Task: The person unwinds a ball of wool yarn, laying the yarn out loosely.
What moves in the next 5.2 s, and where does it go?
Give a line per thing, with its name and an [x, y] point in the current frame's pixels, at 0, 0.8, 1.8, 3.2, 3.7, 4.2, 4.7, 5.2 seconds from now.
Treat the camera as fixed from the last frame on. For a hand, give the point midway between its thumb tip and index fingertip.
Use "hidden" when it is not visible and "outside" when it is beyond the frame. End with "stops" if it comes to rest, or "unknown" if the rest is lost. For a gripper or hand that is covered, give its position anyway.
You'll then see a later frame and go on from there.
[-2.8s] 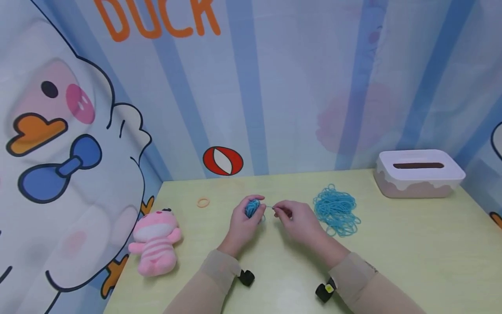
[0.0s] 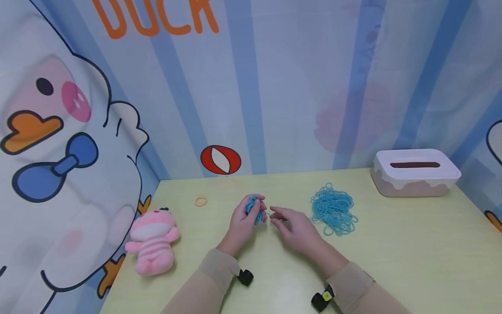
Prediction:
left hand: [261, 197] [258, 196] [249, 196] [261, 196] [265, 200] [260, 198] [253, 194] [252, 193]
right hand: [269, 209] [299, 207] [336, 202] [295, 203] [272, 205] [290, 203] [312, 199] [329, 200]

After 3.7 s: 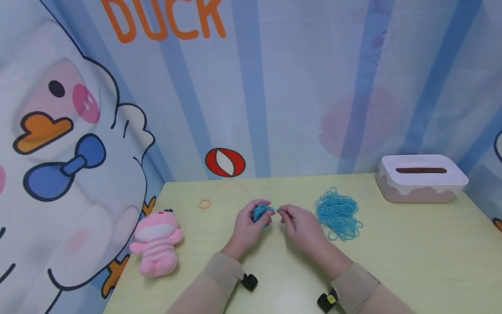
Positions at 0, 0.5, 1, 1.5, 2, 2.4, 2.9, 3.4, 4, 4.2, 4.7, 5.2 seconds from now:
blue wool yarn ball: [260, 213] [253, 211] [250, 207] [249, 208] [248, 208] [252, 208] [255, 209] [254, 210] [252, 209] [251, 209] [247, 209] [251, 210]
left hand: [268, 203] [264, 202] [256, 197] [256, 196] [254, 197] [259, 200] [261, 200] [263, 199] [259, 195] [258, 196] stops
right hand: [276, 209] [294, 207] [316, 204] [333, 205] [347, 213] [338, 206] [272, 205] [277, 208] [309, 203] [320, 201] [340, 203] [348, 212]

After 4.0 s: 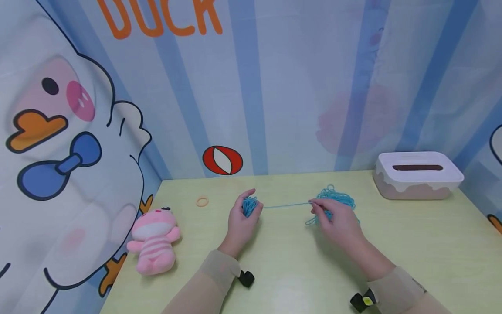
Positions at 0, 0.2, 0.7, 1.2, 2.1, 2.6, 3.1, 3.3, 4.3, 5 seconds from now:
left hand: [257, 193] [256, 193] [254, 195] [254, 196] [263, 196] [262, 202] [262, 200] [263, 199] [260, 198] [253, 194]
right hand: [306, 201] [317, 198] [337, 200] [345, 210] [272, 204] [275, 206] [290, 203] [290, 204] [291, 206] [318, 201]

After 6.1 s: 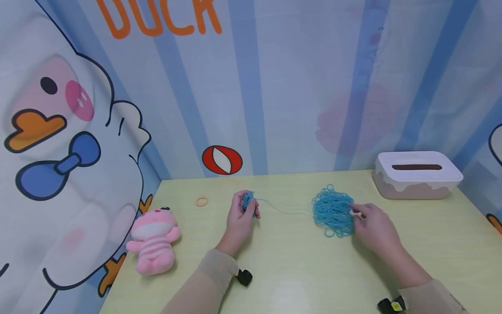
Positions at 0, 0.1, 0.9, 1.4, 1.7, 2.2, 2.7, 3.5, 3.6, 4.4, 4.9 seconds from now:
blue wool yarn ball: [248, 201] [250, 202] [256, 206] [252, 206] [249, 207] [249, 205] [250, 205] [253, 208] [253, 208] [261, 210] [254, 206]
left hand: [253, 192] [256, 192] [263, 197] [260, 194] [258, 195] [255, 193] [255, 192] [254, 191] [254, 191] [264, 195] [259, 198]
right hand: [342, 205] [340, 203] [271, 208] [298, 205] [316, 202] [337, 204] [345, 212] [322, 217] [321, 215] [271, 201] [277, 211]

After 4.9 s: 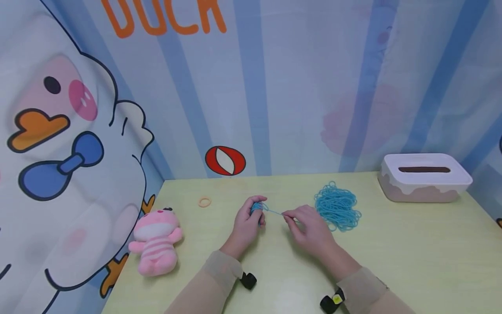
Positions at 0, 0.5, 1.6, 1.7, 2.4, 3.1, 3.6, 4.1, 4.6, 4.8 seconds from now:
right hand: [281, 213] [294, 213] [338, 204] [342, 205] [317, 205] [274, 211] [292, 209] [299, 211] [319, 208] [325, 207]

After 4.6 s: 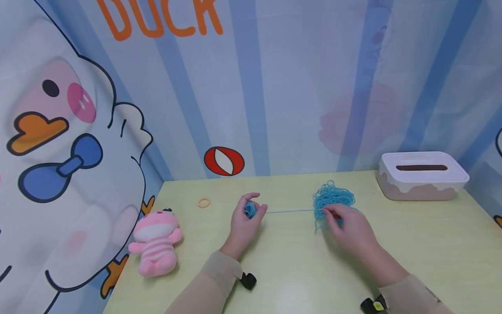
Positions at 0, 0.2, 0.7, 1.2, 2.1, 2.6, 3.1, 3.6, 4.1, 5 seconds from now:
left hand: [262, 196] [260, 195] [259, 194] [260, 192] [266, 203] [268, 206] [263, 200] [259, 197] [262, 198] [266, 200]
right hand: [318, 208] [324, 207] [341, 206] [330, 208] [278, 213] [296, 205] [315, 202] [335, 202] [337, 214] [273, 206]

